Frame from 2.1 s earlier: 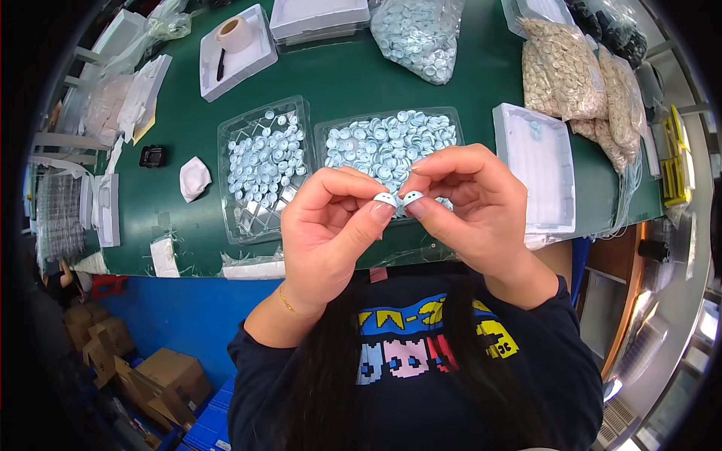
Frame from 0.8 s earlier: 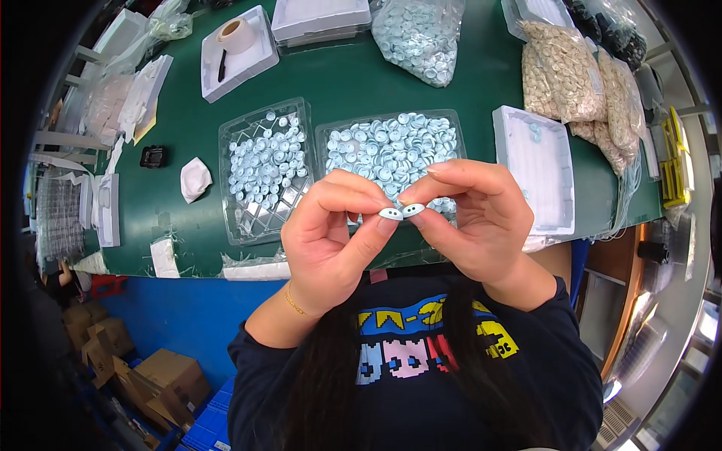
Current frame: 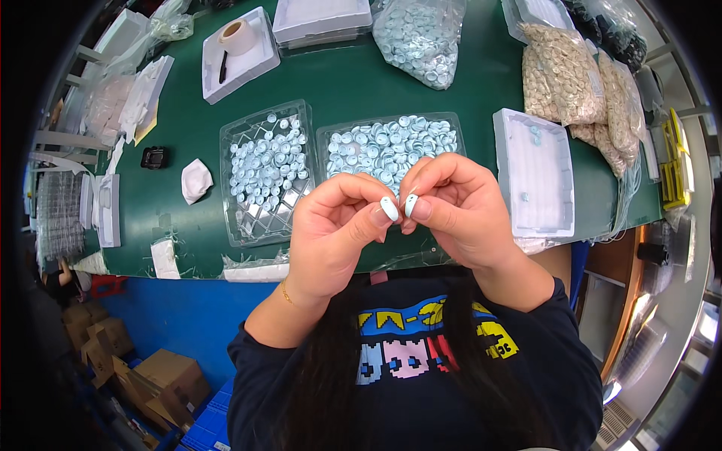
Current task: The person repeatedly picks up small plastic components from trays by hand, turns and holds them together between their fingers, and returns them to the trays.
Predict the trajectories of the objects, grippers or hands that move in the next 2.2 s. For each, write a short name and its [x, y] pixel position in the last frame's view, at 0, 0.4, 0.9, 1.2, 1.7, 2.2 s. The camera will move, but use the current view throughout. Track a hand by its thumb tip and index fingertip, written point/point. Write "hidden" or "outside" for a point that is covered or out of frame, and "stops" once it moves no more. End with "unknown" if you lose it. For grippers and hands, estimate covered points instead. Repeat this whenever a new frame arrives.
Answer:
light blue plastic earbud shell: [389, 209] [376, 190] [374, 173] [374, 165] [400, 186] hidden
light blue plastic earbud shell: [411, 205] [422, 188] [418, 171] [415, 161] [406, 178] hidden
left hand: [387, 213]/[387, 201] [373, 189]/[390, 189] [370, 171]/[389, 170] [370, 162]/[388, 164] [394, 188]/[408, 175] [287, 147]/[291, 128]
right hand: [416, 205]/[413, 191] [425, 181]/[415, 169] [420, 163]/[410, 155] [416, 155]/[410, 150] [417, 173]/[409, 165] [442, 148]/[432, 140]

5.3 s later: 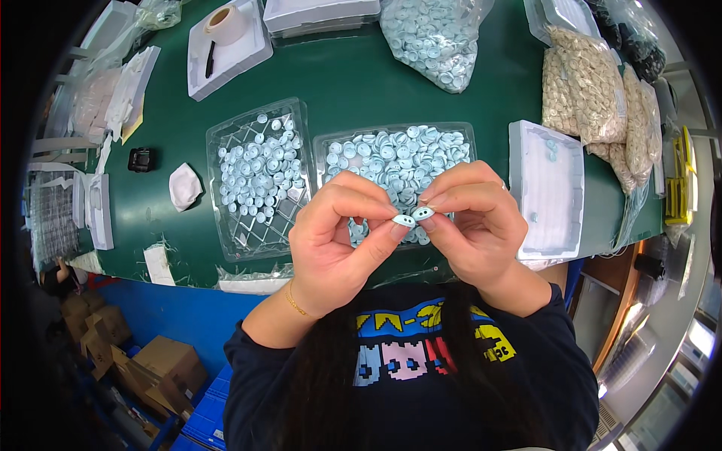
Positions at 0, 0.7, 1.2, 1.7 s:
light blue plastic earbud shell: [404, 220] [402, 232] [397, 248] [393, 250]
light blue plastic earbud shell: [422, 213] [424, 227] [426, 241] [439, 250]
left hand: [402, 228]/[387, 215] [401, 239]/[384, 227] [390, 252]/[389, 242] [390, 249]/[404, 248]
right hand: [418, 216]/[435, 201] [419, 231]/[436, 217] [427, 241]/[419, 233] [442, 248]/[422, 247]

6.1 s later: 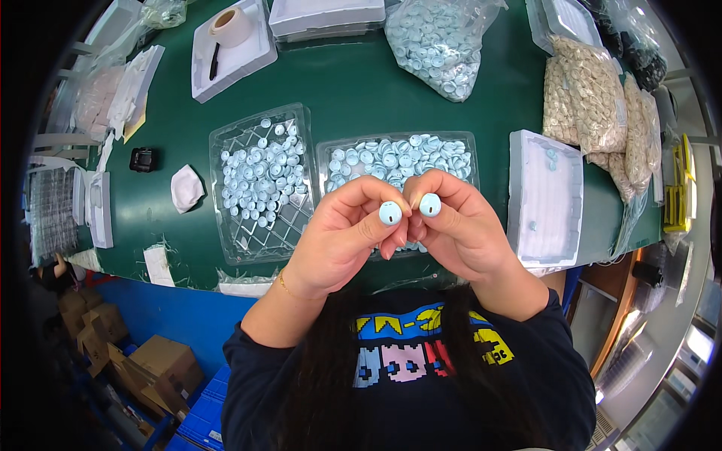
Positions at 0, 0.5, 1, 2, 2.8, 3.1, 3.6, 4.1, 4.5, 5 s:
light blue plastic earbud shell: hidden hidden hidden [397, 253] [401, 247] [406, 237] [360, 215] hidden hidden hidden
light blue plastic earbud shell: hidden [430, 205] [429, 205] [438, 247] [438, 246] [421, 237] [353, 211] hidden hidden hidden

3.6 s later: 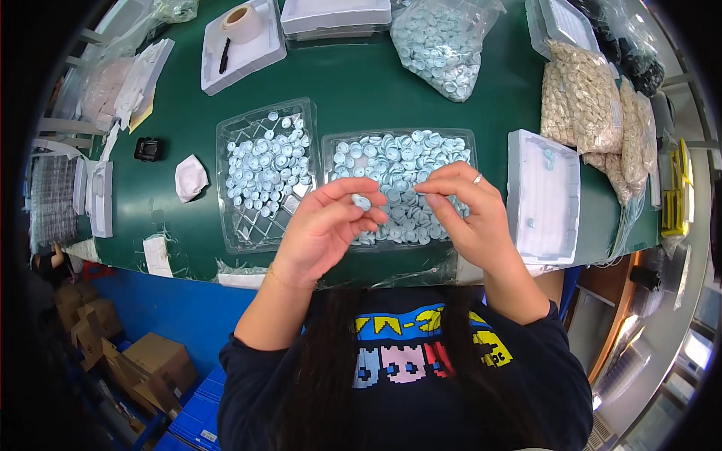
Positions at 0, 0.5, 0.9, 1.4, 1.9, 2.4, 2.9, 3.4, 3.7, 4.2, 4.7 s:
light blue plastic earbud shell: hidden hidden hidden [398, 217] [408, 247] [409, 250] [398, 247] [395, 243] [394, 245] [395, 238] [400, 243]
light blue plastic earbud shell: hidden hidden hidden [435, 216] [434, 244] [430, 247] [447, 246] [446, 245] [447, 255] [445, 252] [444, 243]
left hand: [356, 210]/[373, 189] [345, 168]/[346, 160] [355, 170]/[355, 166] [393, 220]/[404, 209] [401, 254]/[407, 233] [403, 255]/[396, 238] [395, 242]/[414, 248] [391, 239]/[414, 242] [392, 242]/[413, 241] [392, 236]/[412, 236] [399, 247]/[411, 233]
right hand: [430, 200]/[423, 191] [435, 178]/[430, 171] [432, 175]/[429, 169] [435, 218]/[422, 205] [433, 246]/[433, 227] [431, 250]/[438, 234] [448, 243]/[426, 243] [446, 242]/[424, 244] [447, 252]/[426, 255] [443, 251]/[426, 252] [436, 242]/[426, 234]

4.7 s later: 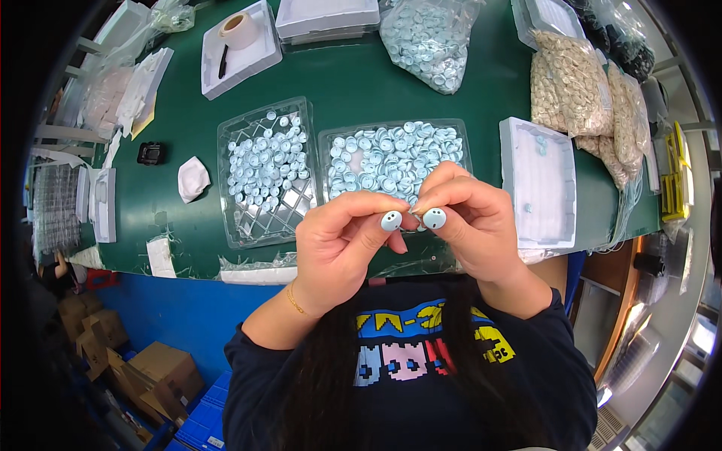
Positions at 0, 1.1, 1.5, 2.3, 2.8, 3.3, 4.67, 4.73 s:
light blue plastic earbud shell: hidden hidden hidden [393, 212] [402, 221] [400, 232] [347, 197] [328, 187]
light blue plastic earbud shell: hidden hidden hidden [424, 209] [422, 213] [420, 224] [362, 186] [340, 179]
left hand: [390, 224]/[402, 209] [363, 168]/[358, 163] [365, 179]/[371, 171] [389, 223]/[387, 200] [395, 227]/[385, 219] [393, 230]/[383, 221] [359, 205]/[376, 178] [328, 195]/[341, 161]
right hand: [426, 218]/[416, 209] [413, 178]/[414, 172] [426, 164]/[422, 157] [426, 212]/[411, 196] [425, 219]/[418, 203] [421, 229]/[426, 214] [424, 190]/[411, 181] [435, 181]/[421, 168]

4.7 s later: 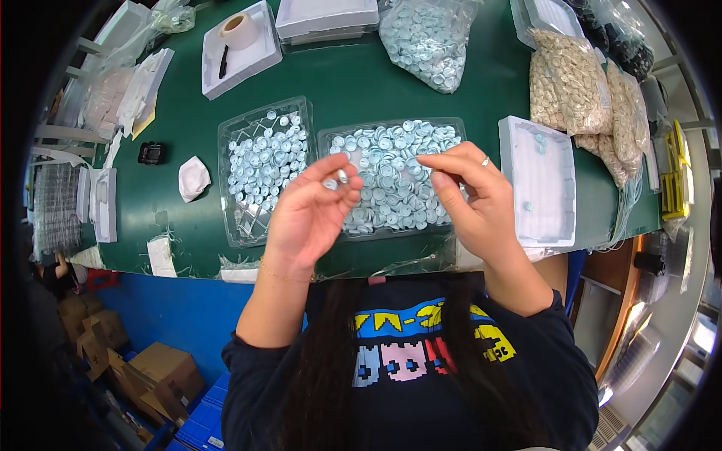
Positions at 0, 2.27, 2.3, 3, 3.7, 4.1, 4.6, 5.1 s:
light blue plastic earbud shell: hidden hidden hidden hidden [364, 181] [376, 215] [391, 235] [392, 240]
light blue plastic earbud shell: hidden [423, 84] [423, 84] hidden hidden [430, 206] [416, 232] [416, 237]
left hand: [330, 191]/[343, 158] [344, 142]/[344, 131] [347, 137]/[348, 125] [379, 143]/[380, 138] [356, 184]/[367, 171] [371, 223]/[380, 199] [389, 244]/[381, 219] [390, 242]/[380, 230]
right hand: [436, 178]/[422, 165] [455, 94]/[448, 86] [452, 89]/[445, 81] [434, 97]/[434, 97] [433, 97]/[431, 96] [433, 200]/[422, 191] [417, 236]/[417, 206] [415, 236]/[427, 219]

